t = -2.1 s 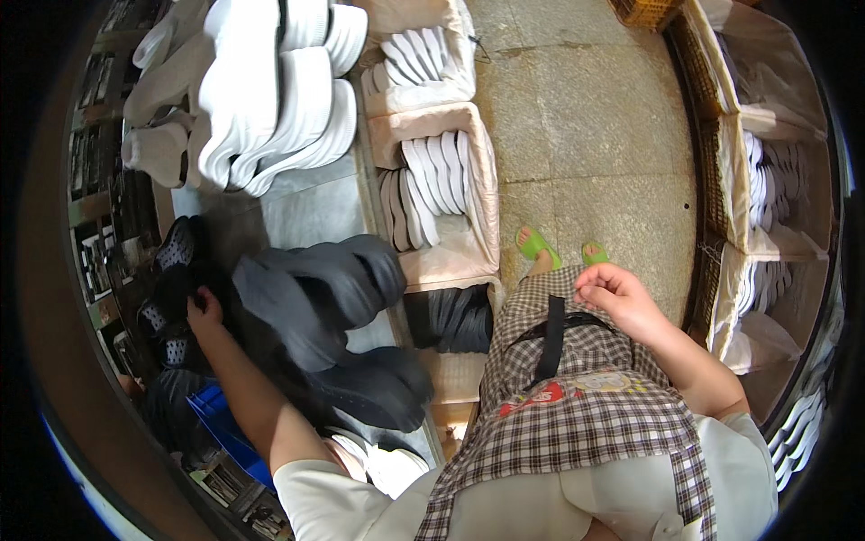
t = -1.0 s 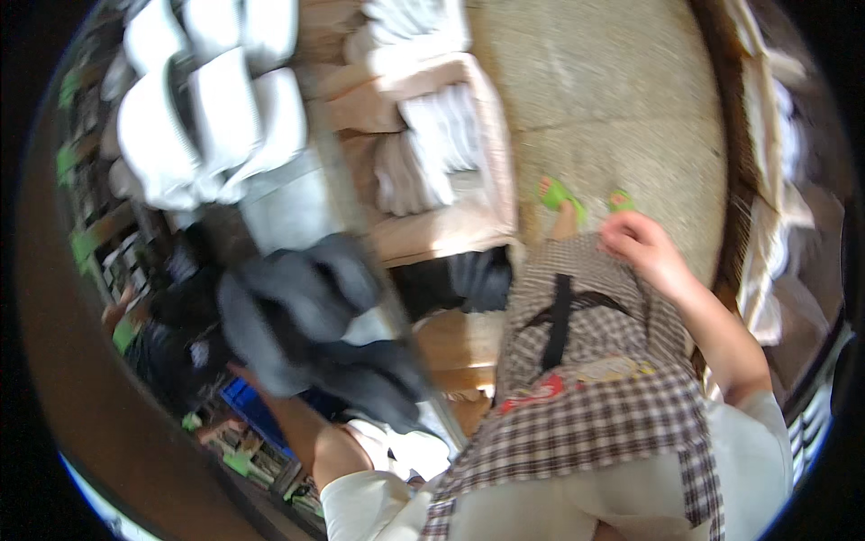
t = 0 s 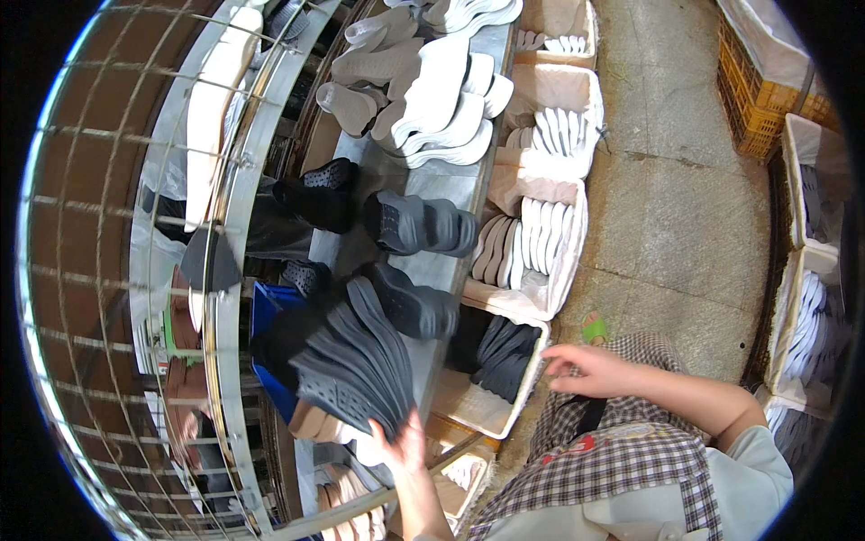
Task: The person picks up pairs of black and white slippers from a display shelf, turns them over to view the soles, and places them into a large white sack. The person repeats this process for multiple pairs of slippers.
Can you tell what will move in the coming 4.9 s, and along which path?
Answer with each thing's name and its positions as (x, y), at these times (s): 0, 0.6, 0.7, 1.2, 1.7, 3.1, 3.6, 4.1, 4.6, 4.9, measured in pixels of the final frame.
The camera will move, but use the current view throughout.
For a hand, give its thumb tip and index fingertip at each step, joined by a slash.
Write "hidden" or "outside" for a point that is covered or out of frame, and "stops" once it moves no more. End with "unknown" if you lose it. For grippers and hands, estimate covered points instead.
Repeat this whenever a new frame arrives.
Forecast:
black shoe sole: (384, 345) (572, 355) (582, 369) (607, 417) (618, 419) (633, 365) (629, 357) (623, 363) (618, 375) (625, 404)
black shoe sole: (362, 354) (536, 373) (549, 383) (582, 410) (594, 410) (578, 382) (577, 371) (573, 376) (564, 393) (548, 423)
black shoe sole: (341, 365) (502, 385) (518, 392) (560, 401) (574, 402) (536, 399) (531, 399) (523, 409) (520, 423) (504, 454)
black shoe sole: (318, 379) (457, 408) (472, 411) (527, 393) (542, 393) (501, 416) (497, 427) (489, 435) (486, 448) (458, 467)
left hand: (366, 425)/(374, 396) (505, 483)/(482, 428) (476, 465)/(469, 400) (522, 383)/(540, 384) (541, 383)/(560, 387) (517, 418)/(541, 387) (532, 428)/(533, 391) (519, 419)/(528, 384) (511, 413)/(522, 374) (515, 424)/(525, 385)
right hand: (555, 389)/(545, 357) (574, 423)/(563, 354) (579, 418)/(572, 353) (613, 397)/(577, 401) (630, 399)/(596, 402) (616, 466)/(641, 373) (626, 454)/(633, 380) (623, 463)/(633, 389) (616, 479)/(629, 404) (646, 416)/(640, 409)

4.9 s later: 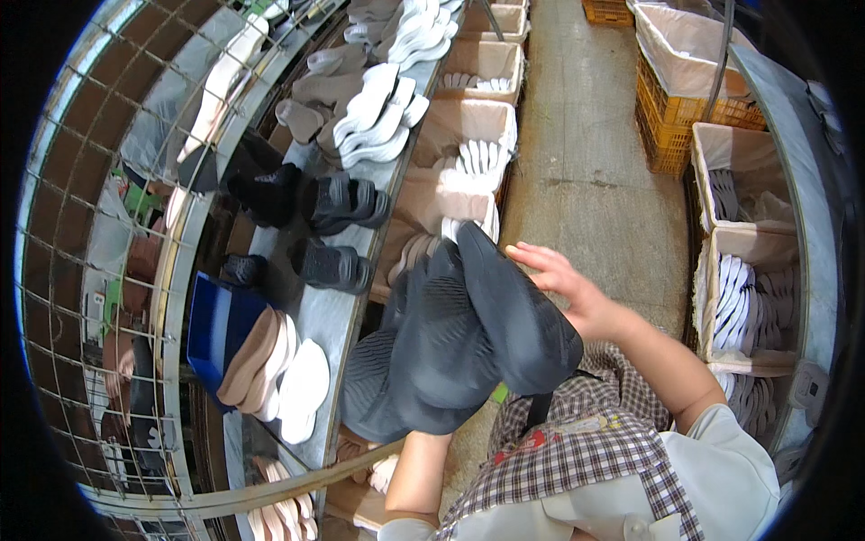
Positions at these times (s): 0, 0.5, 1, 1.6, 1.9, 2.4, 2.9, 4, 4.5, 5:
black shoe sole: (518, 308) (516, 294) (516, 290) (515, 280) (514, 290) (512, 307) (519, 299) (410, 348) (375, 369) (468, 253)
black shoe sole: (449, 331) (488, 316) (487, 313) (405, 365) (407, 366) hidden hidden hidden hidden (348, 397)
black shoe sole: (412, 365) (457, 332) (455, 330) hidden hidden hidden hidden hidden hidden hidden
black shoe sole: (369, 379) (424, 354) (423, 348) hidden hidden hidden hidden hidden hidden hidden
left hand: (422, 348)/(431, 319) (432, 352)/(445, 322) (432, 347)/(446, 315) (403, 364)/(428, 325) (402, 364)/(426, 317) (400, 360)/(426, 307) (409, 341)/(433, 297) (414, 342)/(435, 301) (400, 363)/(418, 308) (356, 401)/(343, 334)
right hand: (538, 309)/(518, 279) (552, 305)/(529, 302) (552, 310)/(527, 298) (583, 286)/(518, 281) (583, 297)/(520, 296) (574, 314)/(517, 305) (579, 313)/(522, 297) (483, 430)/(450, 324) (449, 460)/(413, 348) (571, 267)/(487, 265)

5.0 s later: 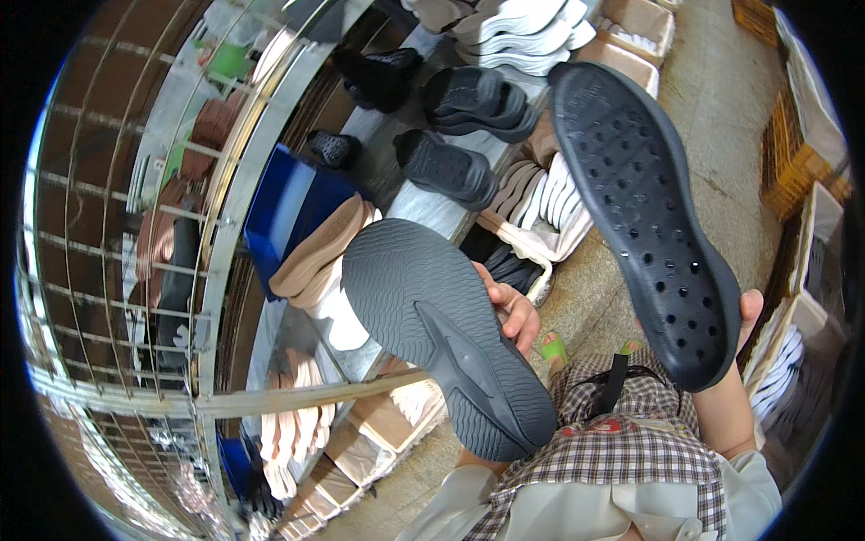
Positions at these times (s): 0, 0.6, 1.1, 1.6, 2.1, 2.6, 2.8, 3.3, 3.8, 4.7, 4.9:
black shoe sole: (649, 223) (644, 246) (651, 257) (672, 246) (478, 168) (435, 157) stops
black shoe sole: (446, 338) (430, 354) (443, 347) (457, 326) (392, 358) (373, 356) (394, 349) (415, 317) (617, 241) (446, 275) (415, 258)
black shoe sole: hidden hidden hidden hidden hidden hidden hidden hidden (497, 313) (415, 377) (403, 388)
left hand: (451, 343)/(466, 262) (444, 356)/(456, 281) (458, 351)/(480, 274) (463, 340)/(502, 250) (406, 354)/(411, 305) (386, 343)/(388, 309) (401, 331)/(402, 302) (435, 288)/(460, 259) (494, 303)/(530, 282) (414, 375)/(436, 350) (409, 382)/(430, 370)
right hand: (748, 296)/(666, 248) (734, 300)/(660, 261) (741, 321)/(671, 271) (751, 305)/(686, 262) (552, 135)/(496, 159) (455, 108)/(456, 110) (458, 121)/(464, 113) (506, 368)/(502, 330) (639, 360)/(647, 301) (504, 314)/(518, 279) (472, 296)/(486, 263)

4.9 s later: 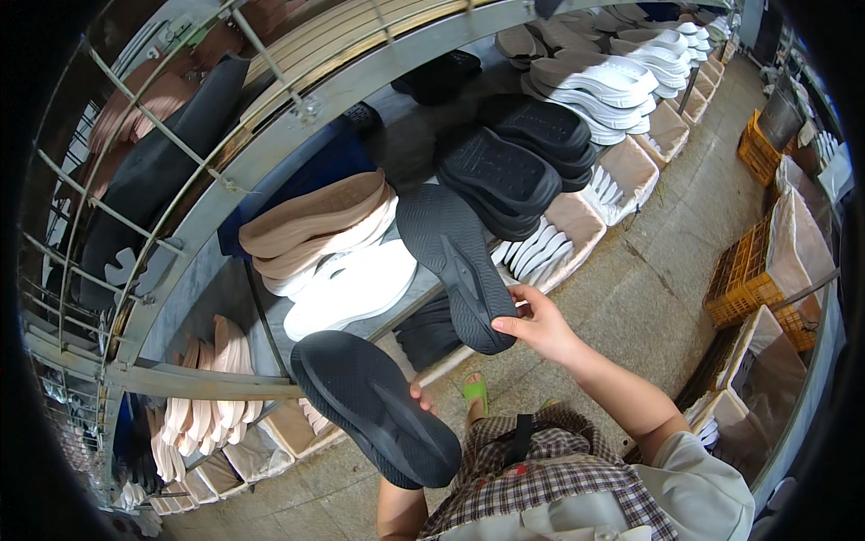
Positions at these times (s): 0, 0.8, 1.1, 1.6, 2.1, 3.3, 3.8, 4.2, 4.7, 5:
black shoe sole: (457, 268) (440, 238) stops
black shoe sole: (376, 407) (365, 391) (365, 389) (377, 363) (604, 308) (552, 143) (523, 185) (595, 354) (439, 321) (377, 280)
black shoe sole: (358, 429) (344, 412) (345, 410) (395, 382) (468, 336) hidden hidden hidden hidden hidden
stack of black shoe soles: (493, 187) (493, 187) (493, 187) (493, 187) (493, 187) (493, 187) (530, 225) (572, 368) (426, 327) (367, 253)
left hand: (384, 401)/(412, 393) (367, 387)/(398, 378) (370, 385)/(397, 373) (381, 352)/(416, 327) (492, 326)/(512, 284) (487, 257)/(492, 258) (504, 256)/(525, 255) (533, 351)/(535, 355) (390, 309)/(386, 308) (345, 243)/(337, 233)
right hand: (493, 325)/(502, 294) (460, 267)/(476, 259) (452, 264)/(468, 247) (483, 325)/(485, 295) (656, 353)/(585, 330) (564, 93)/(534, 120) (520, 140)/(526, 166) (622, 349)/(605, 340) (461, 329)/(468, 313) (376, 290)/(391, 275)

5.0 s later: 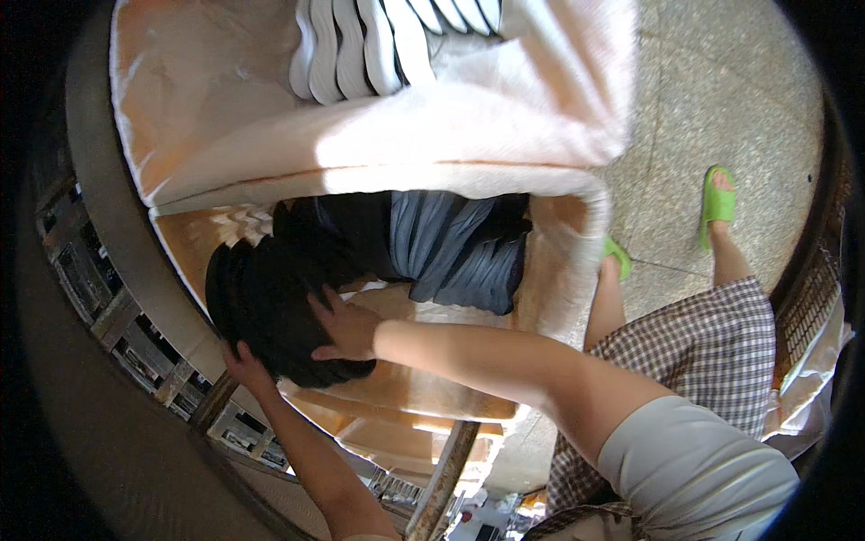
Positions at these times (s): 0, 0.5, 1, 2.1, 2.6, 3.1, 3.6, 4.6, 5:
black shoe sole: (322, 308) (383, 265) hidden hidden hidden hidden hidden hidden hidden
stack of black shoe soles: (270, 311) (342, 251) (344, 256) hidden hidden hidden hidden hidden hidden
left hand: (247, 335)/(235, 329) (330, 259)/(303, 248) (360, 287)/(324, 288) unknown
right hand: (326, 358)/(321, 291) (403, 312)/(403, 308) (501, 435)/(494, 418) unknown

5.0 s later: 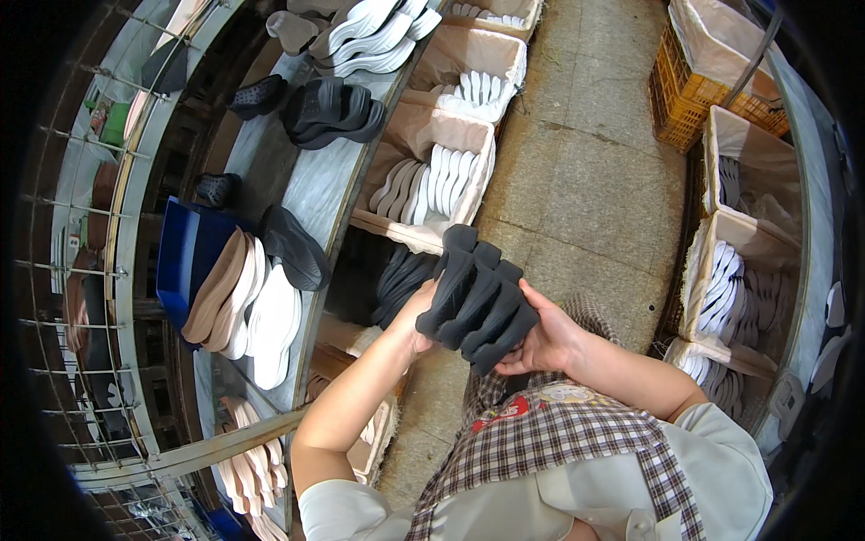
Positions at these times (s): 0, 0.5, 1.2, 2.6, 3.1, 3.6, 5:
stack of black shoe soles: (477, 300) (466, 271) (440, 247) (423, 240) (460, 266) (475, 265) (433, 277)
left hand: (452, 270)/(477, 271) (442, 267)/(458, 260) (410, 254)/(434, 242) (393, 263)/(419, 250) (400, 277)/(424, 259) (404, 282)/(424, 265) (362, 312)/(392, 245)
right hand: (522, 277)/(483, 314) (513, 267)/(520, 258) (497, 299)/(517, 226) (499, 299)/(507, 209) (543, 233)/(516, 219) (537, 245)/(520, 234) (540, 270)/(491, 225)

